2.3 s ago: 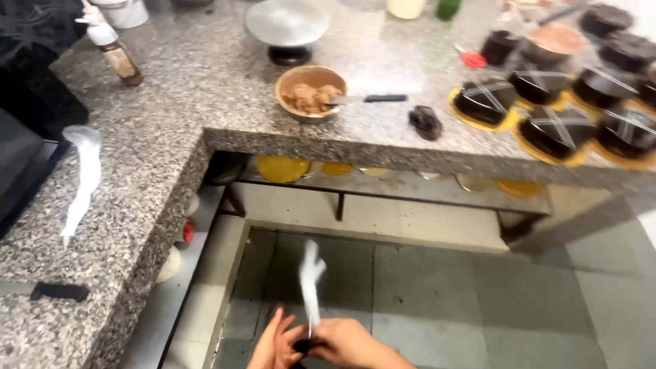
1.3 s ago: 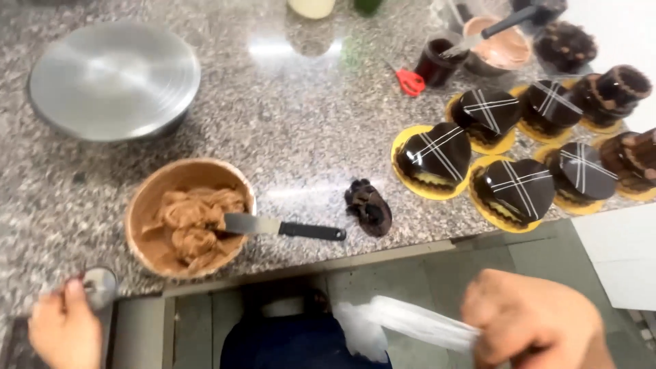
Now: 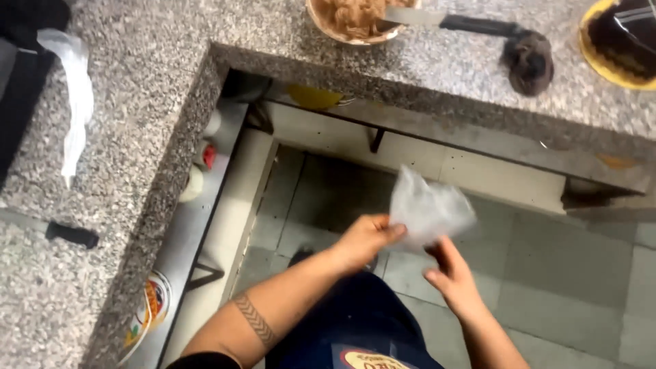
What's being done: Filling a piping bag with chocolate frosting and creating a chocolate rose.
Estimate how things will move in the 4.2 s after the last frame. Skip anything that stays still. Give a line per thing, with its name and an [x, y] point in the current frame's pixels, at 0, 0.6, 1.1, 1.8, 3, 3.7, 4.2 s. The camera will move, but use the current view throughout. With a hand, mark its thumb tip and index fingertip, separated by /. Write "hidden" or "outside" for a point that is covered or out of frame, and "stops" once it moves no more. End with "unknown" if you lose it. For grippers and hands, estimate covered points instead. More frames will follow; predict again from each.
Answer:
clear plastic piping bag: [428, 212] [354, 316] [315, 272] [298, 111] outside outside outside
metal bowl of chocolate frosting: [361, 14] [361, 14] [361, 14] [361, 14] [361, 14] outside outside
black-handled icing spatula: [446, 21] [446, 21] [446, 21] [446, 21] outside outside outside
left hand: [402, 230]/[410, 230] [328, 289]/[327, 290] [285, 247]/[291, 246] [298, 96]/[298, 88] outside outside outside
right hand: [424, 271]/[423, 243] [379, 307]/[387, 308] [352, 271]/[356, 259] [383, 71]/[373, 43] outside outside outside

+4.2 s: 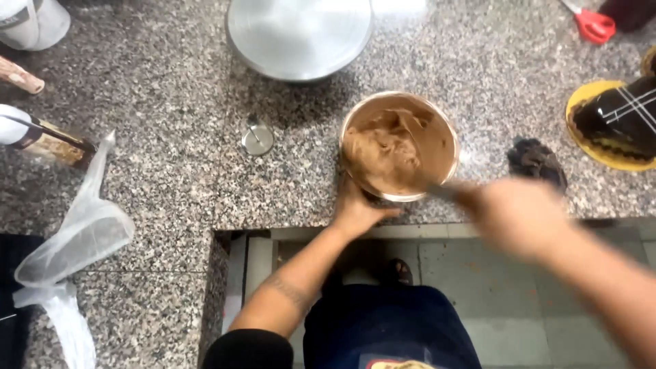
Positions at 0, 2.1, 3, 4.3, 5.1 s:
metal bowl of chocolate frosting: [399, 147] hidden [376, 133] [347, 132] [344, 111]
black-handled icing spatula: [443, 191] hidden [444, 211] [412, 108] [418, 84]
left hand: [394, 209]/[361, 156] [454, 153]/[460, 156] [324, 149]/[328, 154] [258, 208]/[267, 203] [316, 106]/[315, 102]
right hand: [477, 201]/[456, 187] [483, 249]/[481, 229] [486, 245]/[471, 225] [433, 129]/[427, 112] [479, 107]/[447, 90]

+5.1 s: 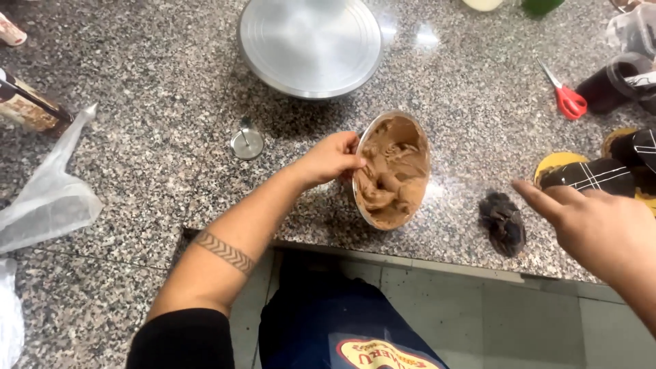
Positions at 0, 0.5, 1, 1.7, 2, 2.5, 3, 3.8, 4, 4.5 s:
metal bowl of chocolate frosting: [392, 170] [394, 170] [399, 167] [398, 185] [395, 183] [387, 178] [391, 173] [384, 172] [380, 176] [362, 175]
black-handled icing spatula: [488, 169] [498, 155] [492, 147] [467, 199] [468, 194] [421, 259] [463, 191] [433, 195] [457, 189] [434, 255]
left hand: [365, 161]/[363, 155] [371, 169]/[383, 156] [378, 166]/[386, 157] [334, 187]/[344, 194] [355, 175]/[357, 169] [355, 210]/[356, 204] [355, 169]/[355, 162] [346, 198]/[345, 191] [344, 191]/[345, 181] [327, 199]/[328, 189]
right hand: [556, 212]/[522, 184] [552, 193]/[513, 164] [545, 189]/[512, 155] [483, 242]/[471, 211] [517, 219]/[478, 192] [433, 264]/[422, 250] [507, 213]/[468, 187] [474, 233]/[448, 205] [497, 226]/[467, 191] [450, 264]/[438, 252]

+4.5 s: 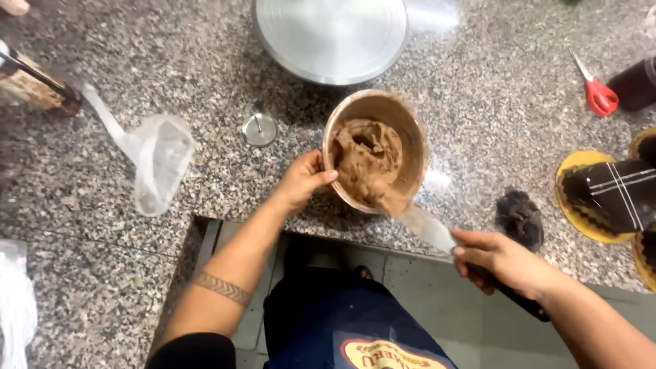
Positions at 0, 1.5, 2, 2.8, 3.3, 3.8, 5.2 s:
metal bowl of chocolate frosting: [374, 151] [366, 137] [345, 134] [355, 181] [355, 181] [353, 170] [367, 162]
black-handled icing spatula: [441, 237] [442, 287] [458, 227] [426, 169] [404, 190] [458, 151] hidden
left hand: [336, 172]/[338, 162] [277, 168]/[302, 168] [265, 160]/[285, 146] [288, 222]/[316, 214] [259, 186]/[296, 189] [331, 172]/[336, 161] [333, 172]/[334, 165]
right hand: [457, 247]/[445, 235] [471, 306]/[456, 289] [487, 252]/[469, 222] [439, 197]/[434, 178] [443, 197]/[435, 183] [523, 196]/[473, 160] [491, 231]/[467, 198]

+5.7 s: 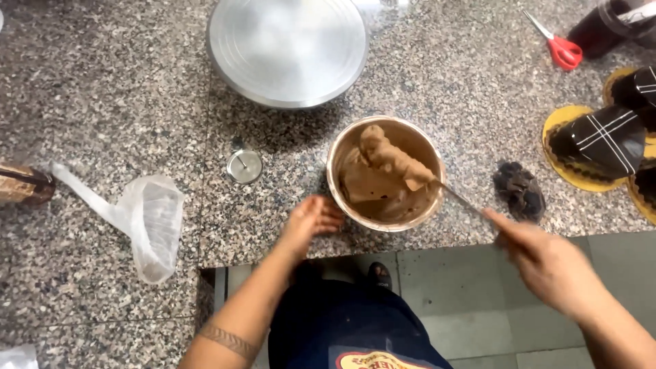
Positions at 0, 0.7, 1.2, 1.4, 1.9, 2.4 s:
metal bowl of chocolate frosting: [385, 173] [407, 179] [398, 173] [395, 175] [396, 178] [399, 183]
black-handled icing spatula: [466, 203] [468, 270] [464, 203] [486, 201] [437, 261] [472, 210]
left hand: [331, 204]/[336, 207] [366, 203]/[369, 195] [349, 185]/[352, 184] [356, 172]/[357, 166] [362, 213]/[363, 209] [355, 183]/[356, 178]
right hand: [483, 247]/[469, 220] [497, 280]/[480, 247] [503, 237]/[475, 208] [531, 230]/[492, 201] [455, 271]/[442, 254] [529, 233]/[484, 205]

